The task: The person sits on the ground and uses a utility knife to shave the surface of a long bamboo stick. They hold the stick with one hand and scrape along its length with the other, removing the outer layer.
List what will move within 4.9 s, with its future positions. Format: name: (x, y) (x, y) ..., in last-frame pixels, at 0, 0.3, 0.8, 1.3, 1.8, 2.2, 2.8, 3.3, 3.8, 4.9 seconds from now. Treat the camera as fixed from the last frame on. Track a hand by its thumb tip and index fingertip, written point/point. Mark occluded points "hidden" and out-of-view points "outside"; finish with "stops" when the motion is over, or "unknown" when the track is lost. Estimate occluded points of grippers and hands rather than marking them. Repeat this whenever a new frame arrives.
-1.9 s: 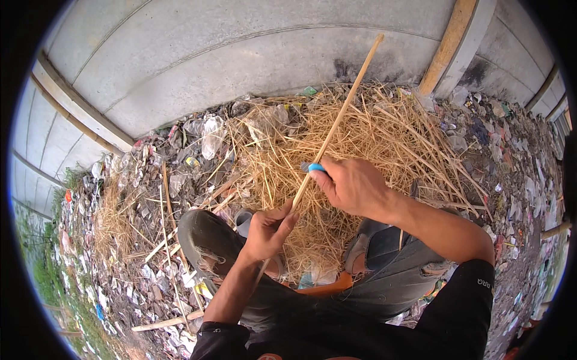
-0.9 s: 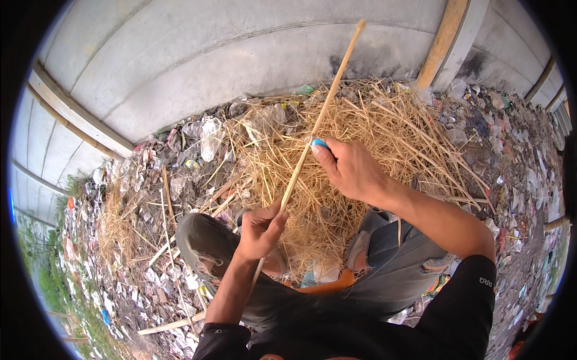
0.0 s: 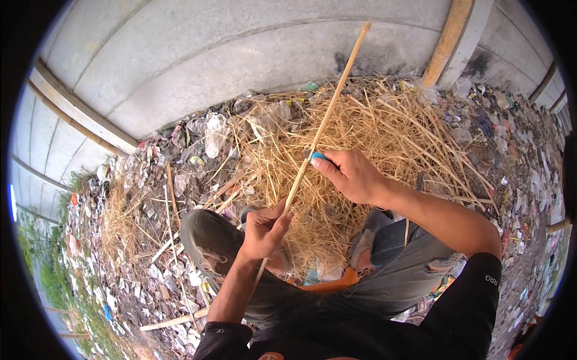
long thin bamboo stick: (308, 159) (305, 155) (307, 160) (312, 160) (323, 168) (335, 172) (316, 162) (314, 157) (313, 154) (335, 169)
blue and black utility knife: (327, 161) (326, 157) (338, 177) (339, 178) (340, 163) (352, 169) (356, 133) (344, 137) (330, 162) (328, 223)
left hand: (288, 215)/(293, 199) (288, 214)/(293, 200) (289, 216)/(294, 205) (291, 218)/(297, 207) (304, 217)/(303, 214) (308, 228)/(311, 229) (297, 216)/(304, 202) (291, 213)/(299, 201) (290, 214)/(299, 202) (305, 229)/(314, 218)
right hand: (314, 161)/(329, 175) (315, 157)/(333, 167) (316, 158)/(330, 182) (318, 162)/(337, 184) (321, 169)/(344, 173) (333, 191)/(353, 189) (342, 133)/(355, 147) (326, 141)/(343, 158) (315, 167)/(341, 182) (324, 241)/(341, 234)

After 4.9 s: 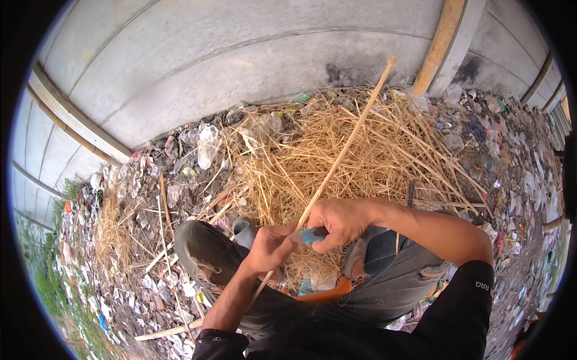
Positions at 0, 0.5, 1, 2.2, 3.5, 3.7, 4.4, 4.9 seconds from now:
long thin bamboo stick: (325, 181) (304, 170) (296, 177) (289, 173) (305, 182) (302, 181) (289, 183) (294, 183)
blue and black utility knife: (319, 234) (350, 143) (328, 165) (302, 193) (333, 152) (321, 170) (305, 191) (310, 180)
left hand: (297, 240)/(305, 229) (288, 219)/(300, 209) (284, 210)/(298, 196) (274, 208)/(289, 196) (301, 223)/(300, 200) (299, 222)/(297, 201) (294, 219)/(292, 195) (293, 218)/(296, 197)
right hand: (316, 252)/(332, 244) (321, 146)/(336, 154) (305, 168)/(322, 177) (293, 191)/(311, 196) (317, 152)/(335, 163) (307, 171)/(326, 179) (292, 185)/(309, 188) (295, 184)/(317, 202)

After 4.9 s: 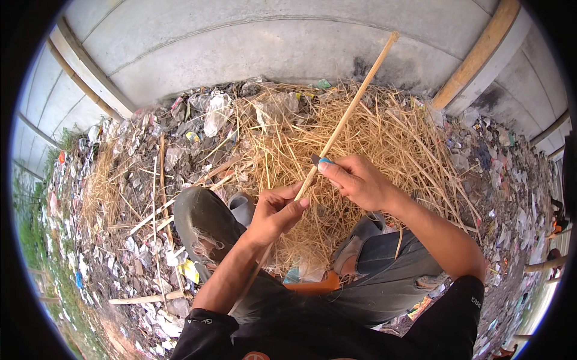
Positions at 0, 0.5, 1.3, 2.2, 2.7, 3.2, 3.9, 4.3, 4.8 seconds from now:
long thin bamboo stick: (315, 168) (312, 174) (304, 175) (304, 177) (314, 177) (330, 185) (319, 177) (311, 174) (306, 165)
blue and black utility knife: (334, 168) (351, 158) (323, 174) (327, 168) (350, 186) (331, 205) (364, 137) (344, 147) (328, 173)
left hand: (308, 205)/(313, 184) (310, 201)/(311, 184) (303, 199)/(303, 189) (303, 201)/(301, 189) (309, 208)/(309, 195) (316, 221)/(318, 209) (310, 208)/(313, 195) (305, 205)/(305, 195) (304, 200)/(305, 187)
right hand: (319, 170)/(334, 193) (330, 157)/(347, 171) (320, 163)/(333, 178) (322, 162)/(335, 175) (328, 168)/(351, 192) (322, 217)/(334, 213) (352, 139)/(363, 155) (331, 152)/(342, 165) (315, 176)/(327, 190)

